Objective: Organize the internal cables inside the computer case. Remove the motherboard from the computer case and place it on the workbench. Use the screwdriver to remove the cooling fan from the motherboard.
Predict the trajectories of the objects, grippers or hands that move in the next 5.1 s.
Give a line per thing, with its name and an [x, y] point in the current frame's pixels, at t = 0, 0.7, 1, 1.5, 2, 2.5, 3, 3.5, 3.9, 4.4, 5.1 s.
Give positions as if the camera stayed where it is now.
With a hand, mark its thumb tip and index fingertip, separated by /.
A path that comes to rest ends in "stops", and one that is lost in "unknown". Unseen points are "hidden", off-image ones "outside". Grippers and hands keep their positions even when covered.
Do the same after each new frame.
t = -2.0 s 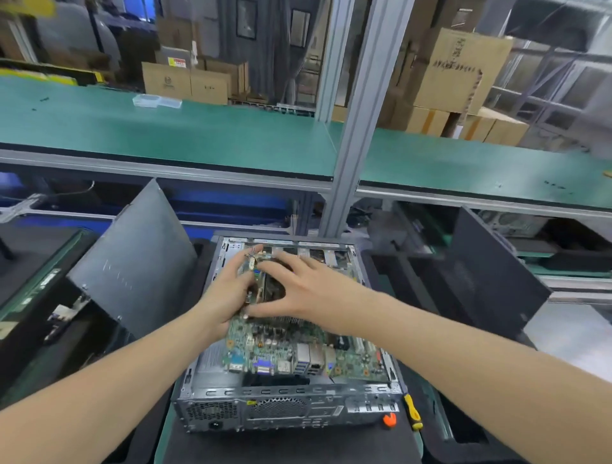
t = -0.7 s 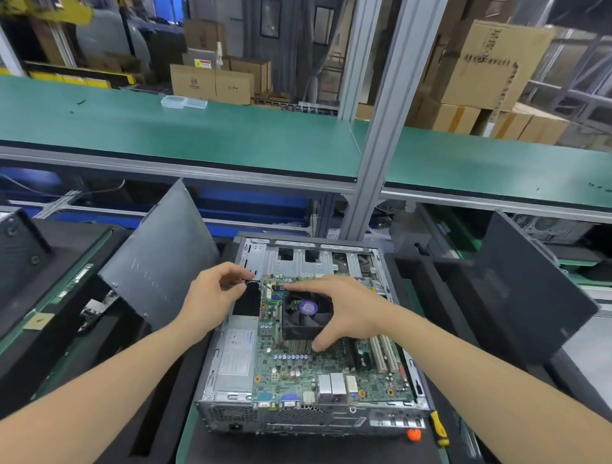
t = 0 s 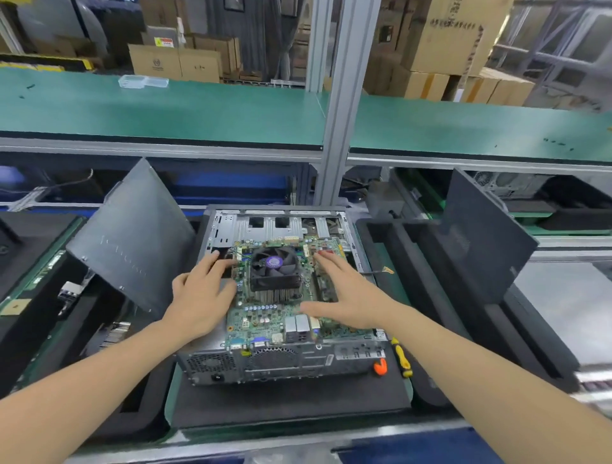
green motherboard with cooling fan: [292, 295] [297, 289] [294, 265] [291, 231] [292, 233] [273, 208] [274, 219] [295, 285] [294, 358] [281, 364] [282, 363]
open metal computer case: [284, 302] [291, 299] [287, 273] [280, 238] stops
black cable with orange connector: [377, 272] [377, 272] [377, 272] [377, 272] [341, 212] [331, 202] hidden hidden hidden hidden hidden
left hand: [229, 279]/[235, 261] [248, 306]/[239, 278] [248, 273]/[241, 252] [251, 235]/[246, 216] [298, 234]/[295, 192] [276, 205]/[274, 174] [273, 217]/[272, 184] [305, 292]/[309, 247] [308, 374]/[308, 323] [286, 371]/[290, 328] [344, 336]/[345, 327]
right hand: [300, 306]/[313, 251] [336, 359]/[341, 277] [328, 323]/[334, 252] [319, 280]/[323, 221] [351, 217]/[344, 211] [332, 210]/[334, 212] [328, 206]/[325, 215] [333, 227]/[335, 229] [334, 291]/[338, 287] [343, 321]/[339, 317] [394, 342]/[410, 349]

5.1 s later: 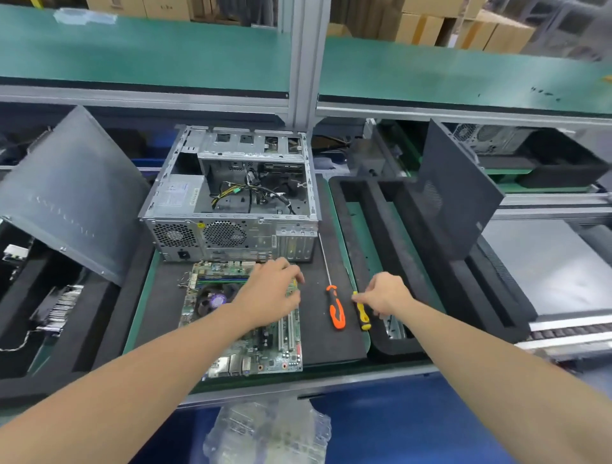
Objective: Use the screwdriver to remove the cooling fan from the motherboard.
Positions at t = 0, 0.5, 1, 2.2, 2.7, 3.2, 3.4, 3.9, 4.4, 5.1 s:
yellow-handled screwdriver: [361, 307] [361, 249] [287, 259] [252, 265] [250, 266] [245, 265] [254, 267] [252, 271] [256, 270] [248, 268]
left hand: [300, 292]/[302, 283] [274, 284]/[287, 281] [225, 282]/[232, 277] [249, 282]/[246, 288] [250, 280]/[251, 287] [248, 281]/[248, 295] [245, 281]/[245, 295] [249, 281]/[249, 292] [249, 283]/[246, 295] [250, 284]/[245, 295]
right hand: [354, 297]/[370, 303] [364, 258]/[366, 262] [276, 269]/[292, 273] [242, 255]/[256, 260] [241, 263]/[253, 258] [233, 273]/[244, 261] [232, 261]/[252, 274] [243, 264]/[245, 259] [238, 272]/[259, 276] [231, 264]/[253, 268]

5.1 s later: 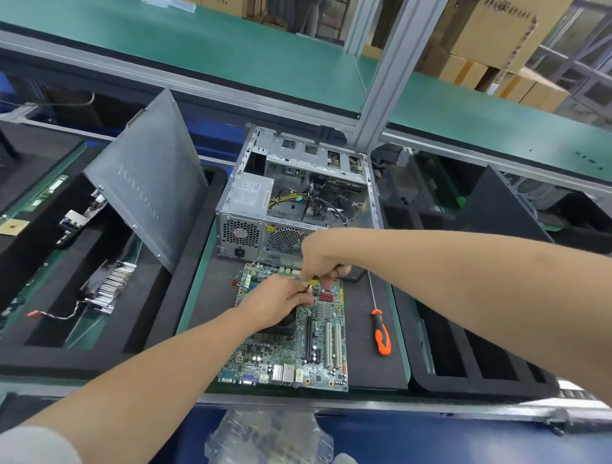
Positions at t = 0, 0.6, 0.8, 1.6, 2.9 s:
yellow-handled screwdriver: [312, 280] [318, 272] [328, 281] [312, 306] [248, 294]
left hand: [310, 296]/[302, 305] [315, 289]/[316, 294] [291, 348]/[287, 301] [296, 342]/[300, 320] [246, 327]/[245, 320]
right hand: [304, 274]/[326, 283] [327, 268]/[329, 267] [339, 274]/[340, 275] [312, 314]/[323, 305] [259, 291]/[257, 288]

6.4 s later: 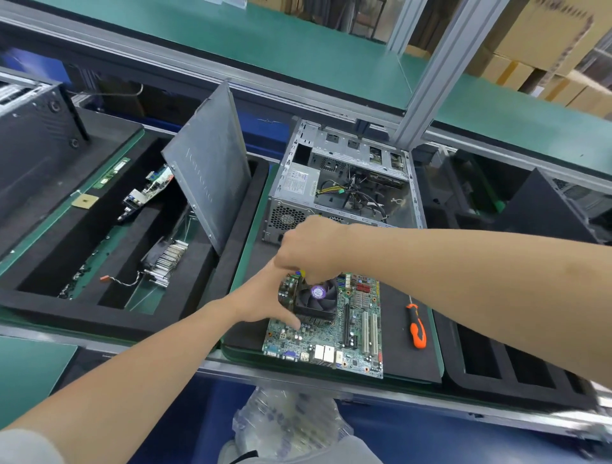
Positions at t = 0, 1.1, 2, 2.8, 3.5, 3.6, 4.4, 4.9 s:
yellow-handled screwdriver: [301, 274] [358, 291] [357, 269] [303, 260] [302, 259] [302, 260] [302, 261] [291, 257]
left hand: [306, 324]/[311, 265] [339, 326]/[339, 307] [338, 322]/[344, 275] [293, 286]/[298, 274] [295, 282]/[294, 279] stops
right hand: [308, 260]/[302, 261] [359, 292]/[366, 285] [348, 277]/[368, 269] [307, 246]/[308, 249] [306, 249]/[306, 253] [305, 252]/[304, 253] [308, 252]/[308, 247] [277, 244]/[302, 246]

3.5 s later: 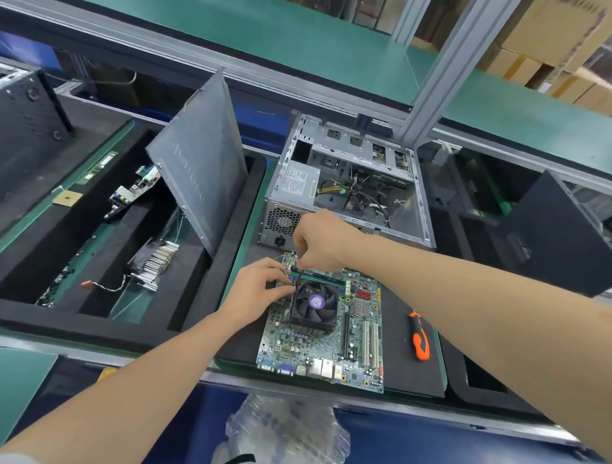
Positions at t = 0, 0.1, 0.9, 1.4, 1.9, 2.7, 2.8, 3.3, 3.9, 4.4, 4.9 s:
yellow-handled screwdriver: [299, 268] [299, 268] [300, 269] [288, 265] [296, 270] [294, 271] [299, 265] [295, 272] [291, 272] [298, 266] [346, 275]
left hand: [292, 289]/[290, 286] [292, 289]/[290, 286] [290, 290]/[289, 286] [291, 290]/[289, 287] [288, 291]/[290, 286] [292, 282]/[290, 286] [292, 282]/[289, 285] [292, 281]/[293, 283] [293, 282]/[293, 283] [294, 285]/[290, 285] [318, 333]/[309, 288]
right hand: [305, 257]/[304, 261] [303, 260]/[302, 261] [306, 259]/[307, 255] [273, 251]/[299, 254] [301, 254]/[292, 256] [301, 256]/[292, 262] [294, 265]/[299, 252] [297, 260]/[292, 264] [294, 251]/[290, 257] [302, 253]/[307, 251] [347, 279]/[356, 270]

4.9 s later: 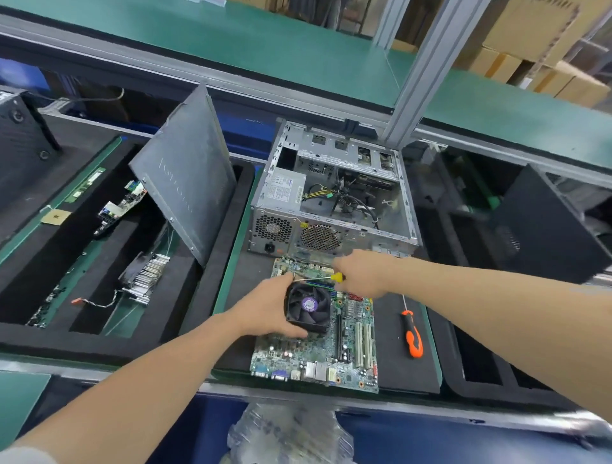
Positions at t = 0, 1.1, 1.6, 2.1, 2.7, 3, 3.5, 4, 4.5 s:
yellow-handled screwdriver: [336, 277] [308, 267] [289, 274] [285, 270] [285, 269] [284, 264] [283, 275] [286, 270] [284, 267]
left hand: [310, 337]/[300, 293] [271, 297]/[280, 290] [281, 298]/[281, 295] stops
right hand: [336, 282]/[345, 272] [297, 276]/[312, 270] [297, 263]/[308, 262] [271, 271]/[292, 261] [289, 260]/[283, 256] [274, 273]/[289, 254] [292, 257]/[277, 267] [290, 261]/[293, 255] [285, 266]/[310, 266]

